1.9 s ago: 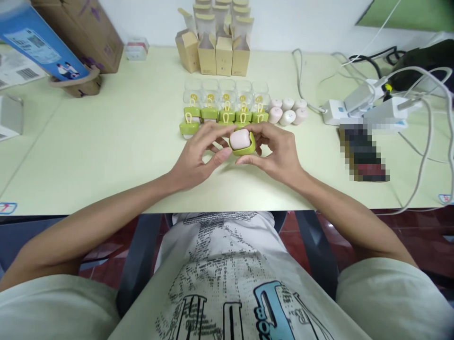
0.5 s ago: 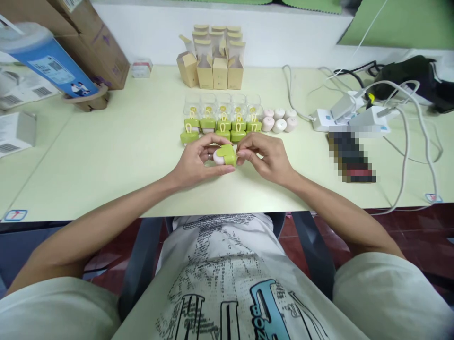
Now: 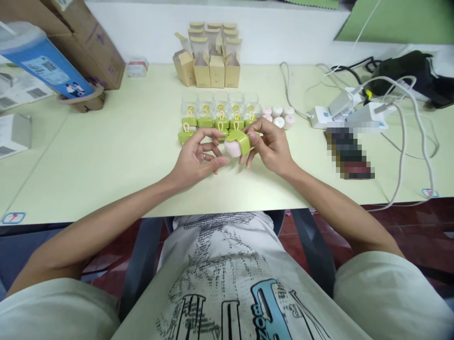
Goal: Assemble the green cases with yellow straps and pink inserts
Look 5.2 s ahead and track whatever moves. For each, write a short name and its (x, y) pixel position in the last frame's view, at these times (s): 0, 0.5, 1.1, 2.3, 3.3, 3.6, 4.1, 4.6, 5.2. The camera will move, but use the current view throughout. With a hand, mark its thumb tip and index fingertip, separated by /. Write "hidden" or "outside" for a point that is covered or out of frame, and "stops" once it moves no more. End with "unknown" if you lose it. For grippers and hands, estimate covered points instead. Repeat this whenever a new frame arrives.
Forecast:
green case with pink insert: (237, 144) (222, 158) (203, 132) (201, 135) stops
green case with yellow strap: (221, 135) (221, 135) (221, 135) (221, 135) (221, 135) (221, 135) (226, 160) (230, 174) (202, 171)
green case with yellow strap: (221, 125) (221, 125) (221, 125) (221, 125) (221, 125) (220, 124) (220, 146) (226, 160) (223, 164)
green case with yellow strap: (237, 125) (237, 125) (237, 125) (237, 125) (237, 125) (238, 133) (239, 148) (239, 152) (241, 154)
green case with yellow strap: (236, 134) (236, 134) (236, 134) (236, 134) (236, 134) (236, 134) (245, 159) (245, 169) (264, 161)
left hand: (230, 164)/(223, 141) (225, 174)/(218, 151) (193, 155)/(190, 132) (192, 144)/(191, 134) (190, 142)/(188, 127) (185, 138)/(185, 128) (195, 152)/(199, 146) (226, 179)/(237, 173) (192, 177)/(208, 168)
right hand: (245, 137)/(244, 140) (230, 165)/(225, 149) (205, 139)/(197, 127) (207, 136)/(202, 136) (223, 104)/(216, 106) (236, 120)/(220, 120) (232, 137)/(221, 142) (247, 174)/(237, 158) (263, 168)/(261, 162)

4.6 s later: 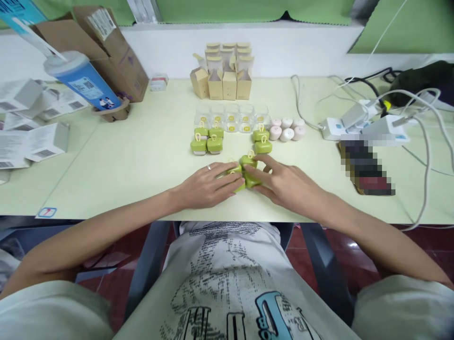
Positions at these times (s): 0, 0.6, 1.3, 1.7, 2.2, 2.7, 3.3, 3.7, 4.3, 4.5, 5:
green case with yellow strap: (238, 183) (211, 179) (212, 174) (212, 173) (211, 175) (213, 175) (211, 173) (205, 177) (215, 156) (219, 158) (221, 159)
green case with yellow strap: (235, 170) (232, 174) (227, 175) (228, 173) (226, 175) (227, 174) (224, 172) (225, 173) (225, 173) hidden hidden
green case with yellow strap: (248, 162) (250, 164) (247, 169) (244, 172) (243, 171) (243, 171) (242, 170) (241, 167) (241, 167) hidden hidden
green case with yellow strap: (253, 179) (273, 173) (265, 170) (260, 172) (261, 175) (259, 171) stops
pinkish-white insert: (287, 134) (287, 134) (287, 134) (287, 134) (287, 134) (287, 134) (287, 134) (288, 135) (247, 145) (236, 157) (234, 155)
left hand: (234, 188)/(244, 183) (202, 184)/(217, 177) (217, 176)/(224, 172) (221, 174)/(225, 170) (222, 182)/(224, 172) (226, 178)/(223, 173) (223, 178)/(223, 168) (206, 183)/(216, 169) (228, 175)/(219, 142) (233, 176)/(223, 143) (241, 180)/(225, 146)
right hand: (255, 184)/(245, 168) (271, 179)/(269, 172) (258, 173)/(250, 169) (256, 173)/(249, 170) (262, 178)/(253, 175) (264, 175)/(254, 170) (262, 174)/(254, 164) (287, 137)/(283, 129) (247, 162)/(241, 130) (242, 169)/(233, 146) (240, 164)/(234, 148)

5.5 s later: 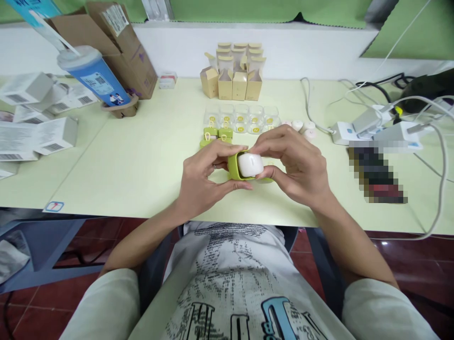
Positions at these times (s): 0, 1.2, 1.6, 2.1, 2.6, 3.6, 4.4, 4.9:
green case with yellow strap: (237, 166) (260, 155) (259, 159) (262, 155) (260, 156) (256, 156) (255, 163) (265, 147)
pinkish-white insert: (250, 164) (261, 160) (260, 162) (262, 159) (260, 161) (258, 159) (244, 163) (253, 150)
left hand: (258, 190)/(244, 150) (243, 169)/(252, 143) (239, 166)/(258, 144) (250, 176)/(252, 143) (249, 173)/(252, 142) (249, 174)/(244, 144) (247, 176)/(248, 153) (236, 158)/(234, 141)
right hand: (256, 173)/(246, 152) (251, 163)/(241, 156) (258, 167)/(238, 159) (251, 166)/(234, 152) (255, 164)/(237, 154) (255, 160)/(246, 138) (242, 178)/(236, 152) (255, 167)/(257, 123)

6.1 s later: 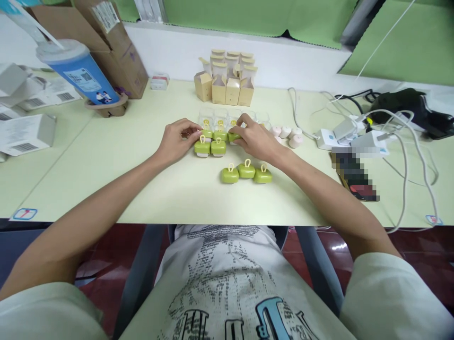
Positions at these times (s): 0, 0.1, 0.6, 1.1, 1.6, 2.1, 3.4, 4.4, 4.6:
green case with yellow strap: (229, 176) (229, 176) (229, 176) (229, 176) (229, 176) (226, 175) (229, 169) (238, 162) (236, 166)
pink insert: (277, 141) (277, 141) (277, 141) (277, 141) (277, 141) (275, 142) (243, 168) (246, 172) (244, 174)
left hand: (206, 131)/(201, 131) (205, 131)/(201, 131) (205, 130)/(201, 130) (206, 132)/(202, 132) (217, 148)/(216, 144) (228, 188)/(245, 169) (239, 190)/(243, 155) (242, 185)/(237, 171) (243, 189)/(236, 176)
right hand: (237, 139)/(231, 135) (237, 139)/(231, 134) (238, 134)/(231, 127) (241, 137)/(233, 134) (273, 123)/(279, 128) (276, 145)/(279, 132) (243, 183)/(246, 159) (237, 190)/(234, 167) (239, 193)/(237, 170)

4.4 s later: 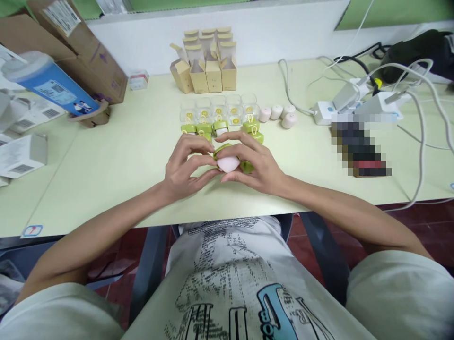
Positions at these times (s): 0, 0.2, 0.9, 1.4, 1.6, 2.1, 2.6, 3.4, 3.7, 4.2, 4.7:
green case with yellow strap: (223, 155) (221, 159) (225, 157) (221, 157) (224, 154) (230, 151) (225, 158) (222, 166) (232, 152) (202, 169) (218, 173)
pink insert: (228, 164) (226, 167) (229, 164) (226, 166) (228, 162) (224, 152) (213, 159) (213, 173) (226, 160) (192, 176) (205, 164)
left hand: (226, 180)/(217, 165) (226, 184)/(218, 170) (228, 183)/(218, 167) (225, 174)/(215, 164) (224, 176)/(215, 163) (221, 169)/(217, 146) (223, 177)/(219, 142) (221, 189)/(221, 159) (220, 190)/(218, 145) (217, 180)/(211, 162) (223, 193)/(205, 168)
right hand: (219, 186)/(215, 161) (220, 189)/(216, 165) (223, 179)/(219, 160) (222, 182)/(218, 164) (221, 180)/(219, 161) (225, 169)/(219, 138) (221, 173)/(216, 147) (226, 161)/(230, 164) (234, 147)/(238, 150) (236, 150)/(240, 154) (219, 189)/(206, 167)

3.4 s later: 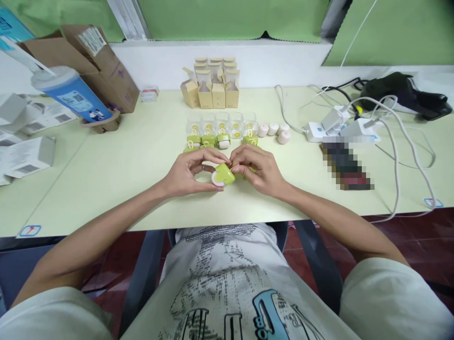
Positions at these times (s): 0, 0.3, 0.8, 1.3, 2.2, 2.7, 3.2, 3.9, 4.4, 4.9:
green case with yellow strap: (225, 174) (235, 162) (206, 176) (220, 180) (224, 153) stops
pink insert: (217, 179) (230, 169) (198, 182) (209, 171) (223, 159) stops
left hand: (223, 194)/(224, 168) (223, 196)/(223, 156) (220, 186)/(215, 170) (226, 199)/(210, 175) (211, 162)/(207, 151) (210, 157)/(209, 151) (208, 157)/(208, 149) (194, 158)/(196, 152) (188, 142)/(191, 139) (187, 141)/(193, 139)
right hand: (230, 170)/(233, 173) (237, 158)/(240, 160) (239, 161)/(242, 164) (222, 195)/(212, 174) (228, 157)/(221, 151) (229, 156)/(220, 151) (228, 155)/(220, 151) (228, 154)/(220, 151) (237, 137)/(229, 139) (237, 142)/(228, 144)

